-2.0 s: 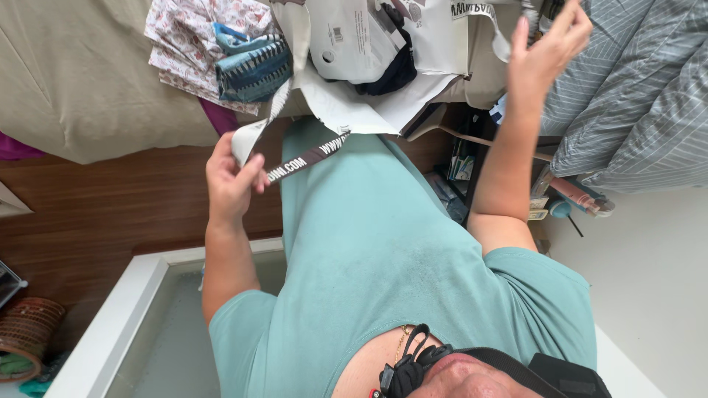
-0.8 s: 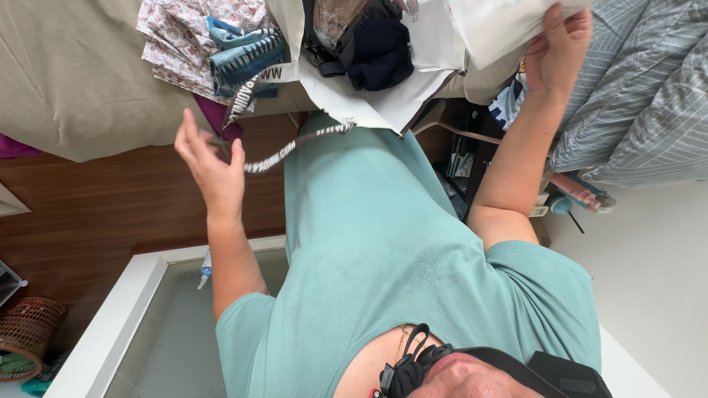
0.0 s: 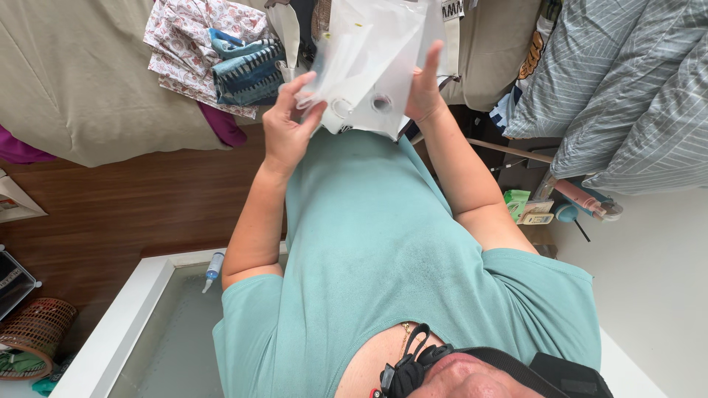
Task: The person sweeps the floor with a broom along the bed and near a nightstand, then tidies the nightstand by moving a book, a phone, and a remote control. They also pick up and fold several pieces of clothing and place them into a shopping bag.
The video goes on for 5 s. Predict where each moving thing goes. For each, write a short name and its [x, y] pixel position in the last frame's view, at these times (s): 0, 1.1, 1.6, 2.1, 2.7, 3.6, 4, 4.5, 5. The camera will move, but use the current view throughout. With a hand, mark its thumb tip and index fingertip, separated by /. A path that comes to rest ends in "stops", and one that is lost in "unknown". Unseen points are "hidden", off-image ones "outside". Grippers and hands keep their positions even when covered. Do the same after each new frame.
bundle of translucent white plastic packets: [371, 66] [353, 53] [335, 55] [331, 52] [340, 58] [327, 100] [336, 89] [347, 77] [377, 61]
left hand: [323, 105]/[310, 74] [304, 87]/[272, 53] [239, 50]/[197, 18] [236, 54]/[242, 45] [306, 81]/[294, 63] [315, 97]/[311, 83] [301, 72]/[285, 50] [239, 30]/[258, 39] [303, 42]/[299, 34]
right hand: [421, 54]/[372, 46] [365, 58]/[360, 51] [379, 56]/[375, 43] [374, 57]/[371, 45] [355, 82]/[349, 67] [372, 89]/[395, 20] [382, 61]/[381, 33] unknown

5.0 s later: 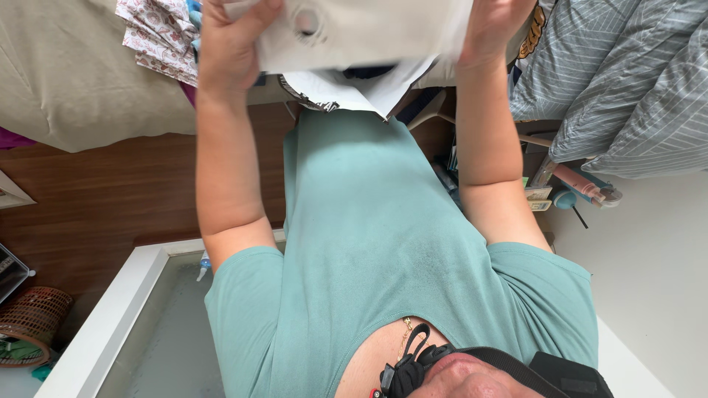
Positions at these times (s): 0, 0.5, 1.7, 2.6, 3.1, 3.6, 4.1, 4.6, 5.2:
white and brown shopping bag: [354, 86] [354, 86] [354, 86] [354, 86] [354, 86] [348, 26] [357, 29] [353, 18] [353, 18]
bundle of translucent white plastic packets: [360, 31] [439, 19] [527, 94] [513, 81] [498, 74] [491, 76] [488, 77] [486, 74] [477, 70]
stack of folded floral and blue clothes: [161, 35] [161, 35] [161, 35] [161, 35] [161, 35] [161, 35] [161, 35] [161, 35] [197, 27]
left hand: [275, 6]/outside [399, 25]/[409, 22] [378, 64]/[383, 58] [361, 47]/[362, 39] [372, 56]/[358, 45] [291, 26]/[285, 25] [359, 39]/[348, 4] [272, 2]/outside [234, 43]/[183, 83]

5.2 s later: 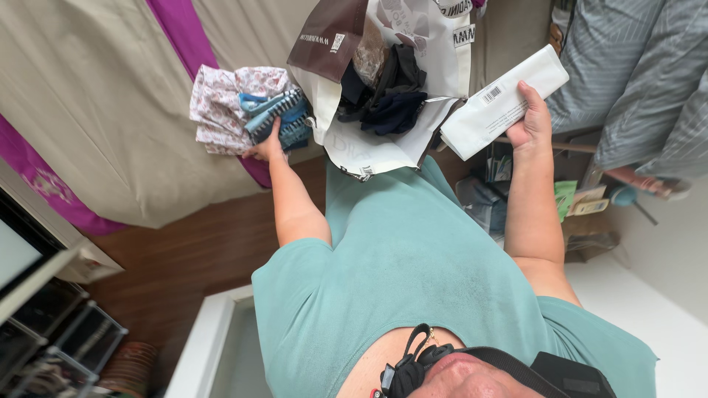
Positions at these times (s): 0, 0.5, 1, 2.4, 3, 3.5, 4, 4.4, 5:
white and brown shopping bag: [382, 80] [382, 80] [382, 80] [382, 80] [380, 97] [489, 152] [541, 295] [518, 327] [529, 280]
bundle of translucent white plastic packets: [504, 102] [489, 110] [496, 101] [469, 69] [443, 146] [481, 239] [503, 347] [490, 352] [501, 304]
stack of folded floral and blue clothes: [246, 108] [251, 96] [168, 72] [570, 288] stops
left hand: [279, 117]/[240, 157] [270, 102]/[261, 99] [237, 127]/[219, 110] [353, 147]/[301, 132] [340, 135]/[336, 154] [420, 183]/[420, 176] [496, 294]/[486, 288] [517, 305]/[497, 298] [523, 267]/[511, 255]
right hand: [523, 85]/[519, 78] [507, 93]/[505, 86] [515, 84]/[511, 77] [458, 21]/outside [410, 118]/[416, 117] [473, 222]/[484, 219] [506, 343]/[515, 343] [505, 345]/[501, 345] [517, 303]/[510, 301]

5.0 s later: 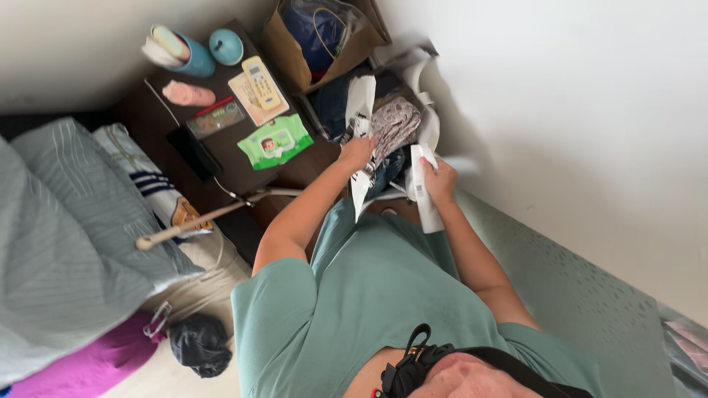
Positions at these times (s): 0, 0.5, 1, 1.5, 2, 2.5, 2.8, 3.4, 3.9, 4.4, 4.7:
white and brown shopping bag: [393, 127] [378, 111] [378, 116] [377, 116] [375, 117] [375, 122] [367, 125] [373, 116] stops
bundle of translucent white plastic packets: [426, 188] [394, 172] [409, 186] [424, 175] [421, 172] [410, 173] [400, 196] [400, 164] [419, 177] [373, 184] [327, 219]
left hand: [376, 138]/[368, 152] [353, 120]/[348, 120] [356, 128]/[345, 125] [353, 141]/[339, 123] [345, 139]/[335, 122] [343, 135]/[339, 121] [353, 121]/[353, 121] [340, 99]/[334, 89] [369, 136]/[355, 117] [367, 191]/[359, 184] [315, 236]/[310, 228]
right hand: [423, 160]/[426, 158] [382, 140]/[390, 136] [400, 152]/[413, 149] [419, 146]/[437, 145] [420, 143]/[432, 151] [405, 143]/[409, 154] [395, 158]/[398, 171] [388, 125]/[397, 140] [406, 135]/[409, 143] [356, 164]/[355, 169] [342, 235]/[336, 225]

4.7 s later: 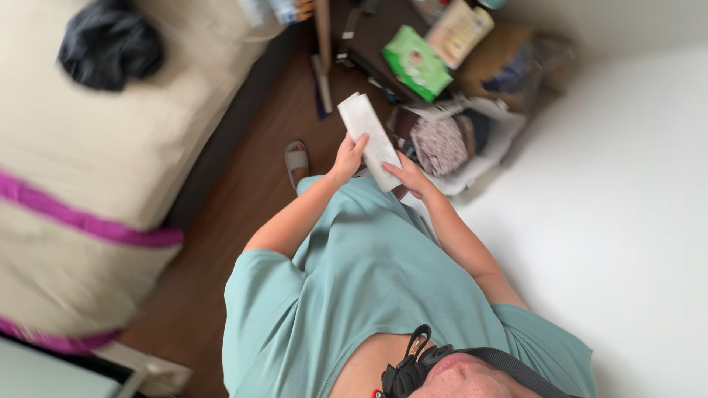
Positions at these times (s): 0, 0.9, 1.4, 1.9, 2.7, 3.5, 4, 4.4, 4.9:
bundle of translucent white plastic packets: [371, 142] [284, 124] [273, 124] [159, 54] [150, 64] stops
black garment with elastic waistband: [111, 45] [111, 45] [128, 51] [24, 97] [273, 101] [403, 118] [434, 114] [397, 66] [400, 32]
green pack of wet wipes: [417, 63] [417, 63] [417, 63] [417, 63] [417, 63] [417, 63] [407, 62] [335, 56] [331, 66]
left hand: [366, 136]/[366, 129] [156, 86]/[142, 53] [116, 66]/[126, 66] [14, 131]/[41, 102] [275, 108]/[286, 113] [391, 76]/[393, 70] [385, 63]/[381, 64] [303, 69]/[302, 70] [300, 80]/[296, 85]
right hand: [385, 162]/[382, 153] [275, 137]/[283, 137] [261, 135]/[271, 133] [164, 82]/[182, 81] [278, 96]/[274, 81] [403, 133]/[403, 127] [418, 131]/[437, 125] [378, 74]/[393, 62] [381, 42]/[397, 33]

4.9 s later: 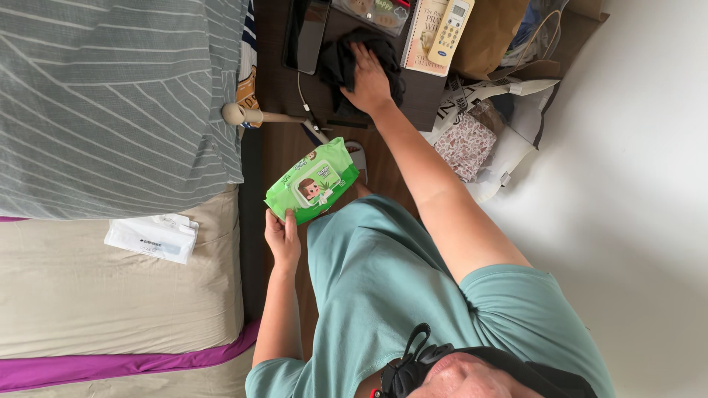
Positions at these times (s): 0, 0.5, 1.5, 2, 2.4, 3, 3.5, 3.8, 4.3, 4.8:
white and brown shopping bag: [487, 135] [487, 135] [487, 135] [487, 135] [487, 135] [486, 133] [475, 127] [480, 137] [487, 129] [487, 129]
black garment with elastic waistband: [361, 69] [414, 114] [438, 118] [463, 239] [462, 217] [503, 169] [490, 159] [507, 179] [580, 150] [522, 144]
green pack of wet wipes: [312, 182] [313, 178] [329, 134] [353, 87] stops
left hand: [289, 210]/[288, 218] [290, 205]/[287, 216] [308, 155]/[305, 156] [334, 110]/[308, 91] [389, 150]/[377, 126] [431, 137]/[438, 123] [440, 121]/[437, 107] [446, 138]/[417, 120] [440, 141]/[432, 129] [441, 53]/[394, 35]
right hand: [344, 88]/[357, 66] [395, 118]/[412, 96] [447, 128]/[459, 124] [495, 209]/[475, 205] [467, 188]/[497, 193] [541, 160]/[532, 157] [527, 140]/[520, 144] [530, 147]/[540, 154] [616, 132]/[584, 125] [559, 123]/[533, 119]

